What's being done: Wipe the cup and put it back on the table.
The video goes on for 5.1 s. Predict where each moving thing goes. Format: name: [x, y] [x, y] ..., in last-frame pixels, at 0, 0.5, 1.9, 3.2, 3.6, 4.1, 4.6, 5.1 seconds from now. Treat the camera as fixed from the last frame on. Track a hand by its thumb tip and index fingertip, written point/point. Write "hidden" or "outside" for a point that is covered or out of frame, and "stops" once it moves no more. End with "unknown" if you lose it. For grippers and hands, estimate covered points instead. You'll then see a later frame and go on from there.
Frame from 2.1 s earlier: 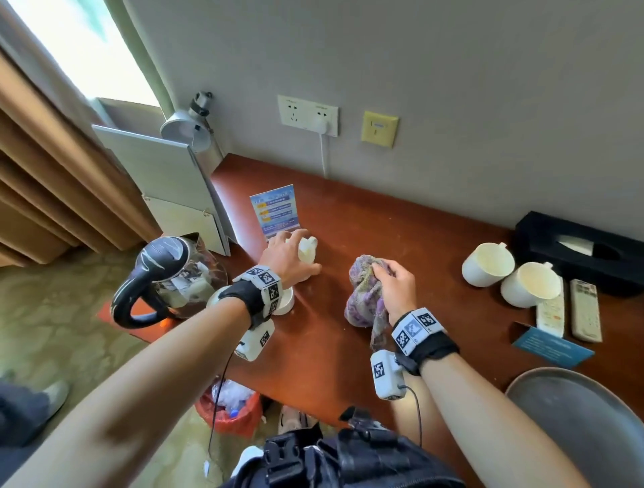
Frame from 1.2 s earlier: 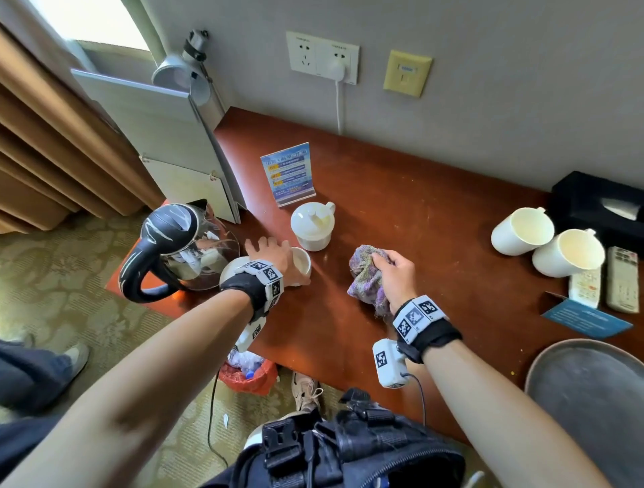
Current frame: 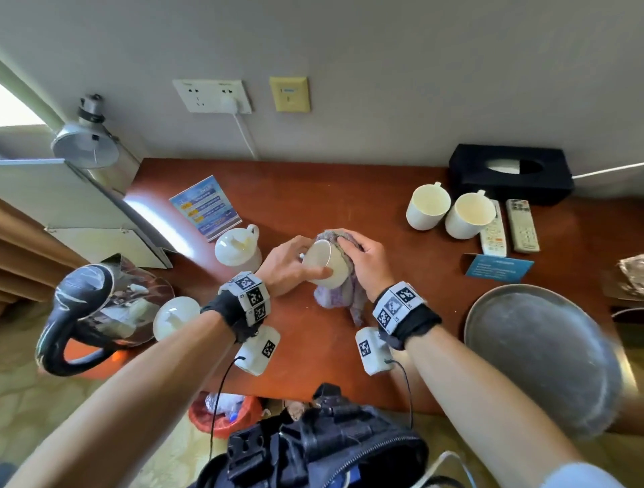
purple patterned cloth: [344, 286] [361, 272] [361, 288] [362, 249] [364, 281] [361, 297] [372, 265] [371, 266]
small white cup with lettering: [326, 264] [346, 245] [348, 239] [345, 243] [346, 240] [351, 248] [352, 245] [357, 236]
left hand: [334, 269]/[320, 248] [353, 261]/[338, 233] [354, 243]/[355, 238] [351, 248]/[349, 234] [350, 248]/[349, 230] [352, 261]/[349, 229] [361, 248]/[365, 237] [351, 242]/[363, 227]
right hand: [341, 239]/[334, 232] [367, 225]/[362, 212] [370, 226]/[360, 209] [361, 236]/[355, 211] [366, 234]/[361, 211] [371, 227]/[366, 213] [370, 251]/[377, 212] [382, 219]/[376, 207]

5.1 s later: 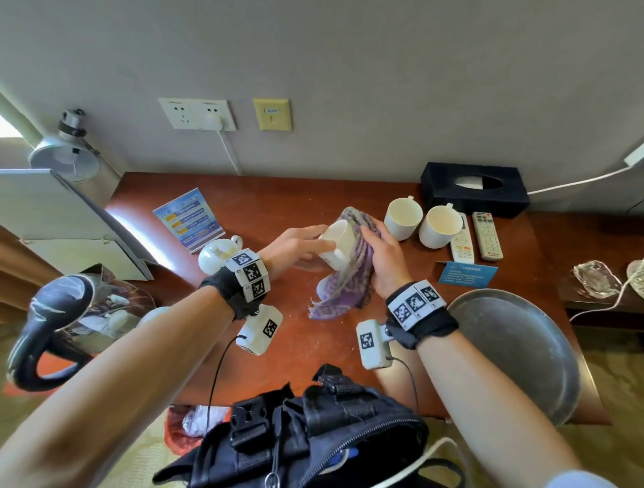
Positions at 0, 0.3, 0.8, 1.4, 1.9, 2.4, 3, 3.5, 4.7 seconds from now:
purple patterned cloth: [350, 272] [354, 260] [351, 248] [352, 232] [351, 253] [347, 263] [341, 281] [354, 279] [392, 281]
small white cup with lettering: [337, 244] [332, 246] [332, 242] [324, 221] [327, 228] [329, 238] [334, 244] [325, 250] [350, 230]
left hand: [332, 248]/[342, 234] [327, 256]/[337, 233] [329, 243]/[333, 236] [323, 212]/[326, 205] [334, 234]/[321, 218] [332, 246]/[321, 228] [335, 253]/[325, 233] [330, 259]/[315, 232] [361, 238]/[346, 215]
right hand: [360, 227]/[354, 217] [353, 223]/[344, 218] [346, 223]/[342, 207] [353, 219]/[352, 200] [357, 227]/[356, 212] [353, 228]/[351, 214] [354, 247]/[350, 230] [366, 248]/[362, 231] [406, 251]/[402, 238]

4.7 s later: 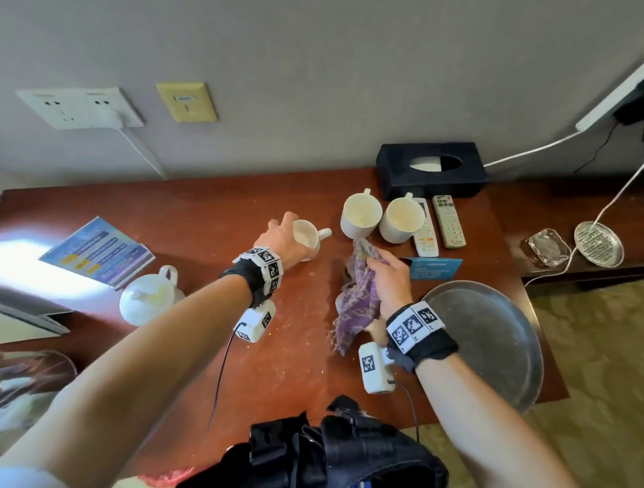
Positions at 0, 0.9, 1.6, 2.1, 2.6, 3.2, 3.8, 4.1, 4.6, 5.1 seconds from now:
purple patterned cloth: [357, 297] [371, 289] [310, 297] [235, 317] [240, 320] [247, 314] [254, 303] [277, 293] [279, 292] [281, 298]
small white cup with lettering: [305, 239] [317, 229] stops
white ceramic mug lid: [147, 299] [147, 299] [147, 299] [147, 299] [147, 299] [151, 292] [225, 268] [246, 272] [242, 273] [251, 277]
left hand: [318, 250]/[297, 222] [324, 247]/[306, 209] [256, 269]/[229, 231] [166, 305]/[130, 268] [171, 313]/[123, 277] [173, 309]/[127, 286] [231, 290]/[205, 248] [243, 270]/[237, 253] [252, 266]/[251, 258] [263, 270]/[258, 253]
right hand: [369, 260]/[363, 247] [380, 252]/[373, 241] [305, 258]/[300, 246] [227, 280]/[213, 277] [233, 282]/[220, 278] [238, 276]/[227, 267] [244, 259]/[237, 241] [268, 255]/[264, 238] [268, 270]/[260, 252] [274, 262]/[270, 242]

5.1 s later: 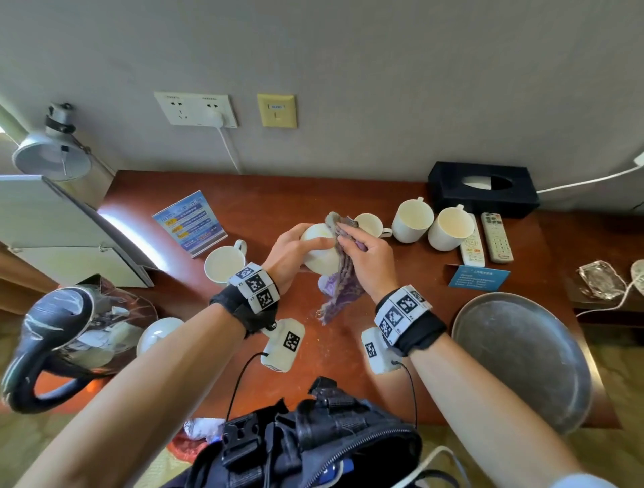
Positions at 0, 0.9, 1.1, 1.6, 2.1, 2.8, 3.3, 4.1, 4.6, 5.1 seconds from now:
purple patterned cloth: [343, 272] [339, 272] [360, 266] [347, 254] [359, 262] [366, 261] [363, 263] [357, 264] [360, 259] [359, 272]
white ceramic mug lid: [321, 249] [322, 249] [320, 249] [324, 250] [332, 250] [339, 253] [339, 253] [329, 246] [331, 246] [332, 252]
left hand: [333, 242]/[327, 231] [326, 237]/[330, 237] [322, 238]/[323, 234] [336, 244]/[333, 232] [345, 245]/[342, 230] [350, 253]/[346, 233] [343, 249]/[338, 239] [342, 246]/[332, 222] [344, 248]/[338, 224] [347, 253]/[343, 232]
right hand: [342, 238]/[340, 222] [342, 268]/[352, 226] [365, 244]/[370, 228] [350, 225]/[343, 209] [354, 235]/[354, 218] [362, 240]/[370, 215] [362, 243]/[368, 223] [352, 237]/[354, 220] [355, 237]/[357, 216] [353, 247]/[355, 227]

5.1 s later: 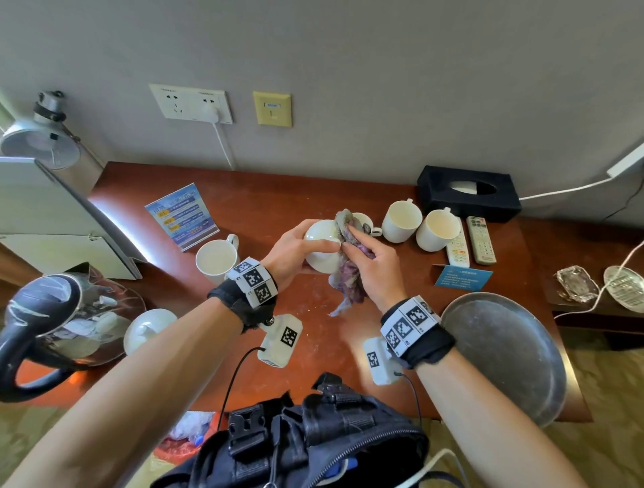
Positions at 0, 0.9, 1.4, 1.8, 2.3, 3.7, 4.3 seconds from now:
purple patterned cloth: [349, 266] [348, 268] [355, 273] [363, 270] [357, 270] [367, 280] [366, 282]
white ceramic mug lid: [324, 246] [324, 248] [336, 243] [337, 247] [332, 253] [340, 253] [338, 257]
left hand: [339, 247]/[335, 227] [337, 250]/[336, 229] [346, 247]/[337, 224] [350, 251]/[346, 229] [344, 255]/[347, 234] [349, 258]/[353, 233] [348, 263]/[350, 234]
right hand: [345, 241]/[347, 222] [350, 238]/[351, 223] [358, 245]/[366, 227] [362, 245]/[364, 224] [355, 238]/[353, 219] [367, 256]/[366, 233] [367, 251]/[366, 232]

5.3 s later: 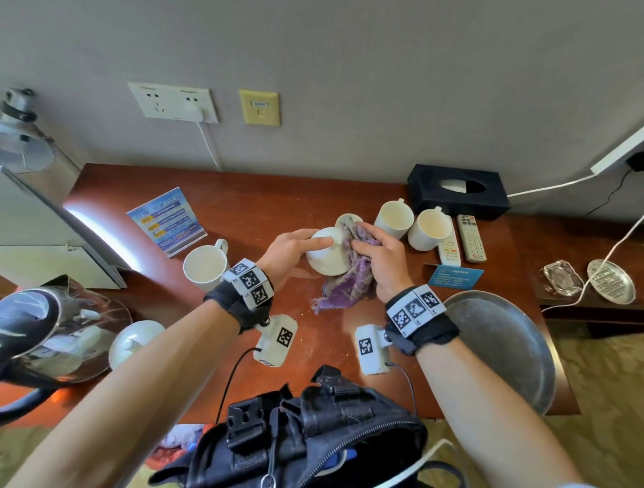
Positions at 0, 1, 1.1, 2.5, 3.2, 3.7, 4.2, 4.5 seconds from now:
purple patterned cloth: [352, 274] [344, 257] [340, 264] [387, 288] [406, 285] [412, 287] [404, 285] [385, 283]
white ceramic mug lid: [329, 251] [329, 241] [328, 240] [349, 233] [400, 213] stops
left hand: [330, 243]/[329, 235] [337, 253]/[333, 222] [336, 252]/[335, 223] [356, 252]/[340, 220] [401, 233]/[394, 199] [403, 231]/[395, 196] [392, 233]/[377, 194] [356, 236]/[337, 198]
right hand: [351, 243]/[355, 222] [340, 235]/[337, 218] [335, 239]/[332, 222] [396, 257]/[394, 248] [418, 259]/[416, 248] [425, 259]/[421, 250] [417, 256]/[414, 245] [390, 251]/[387, 241]

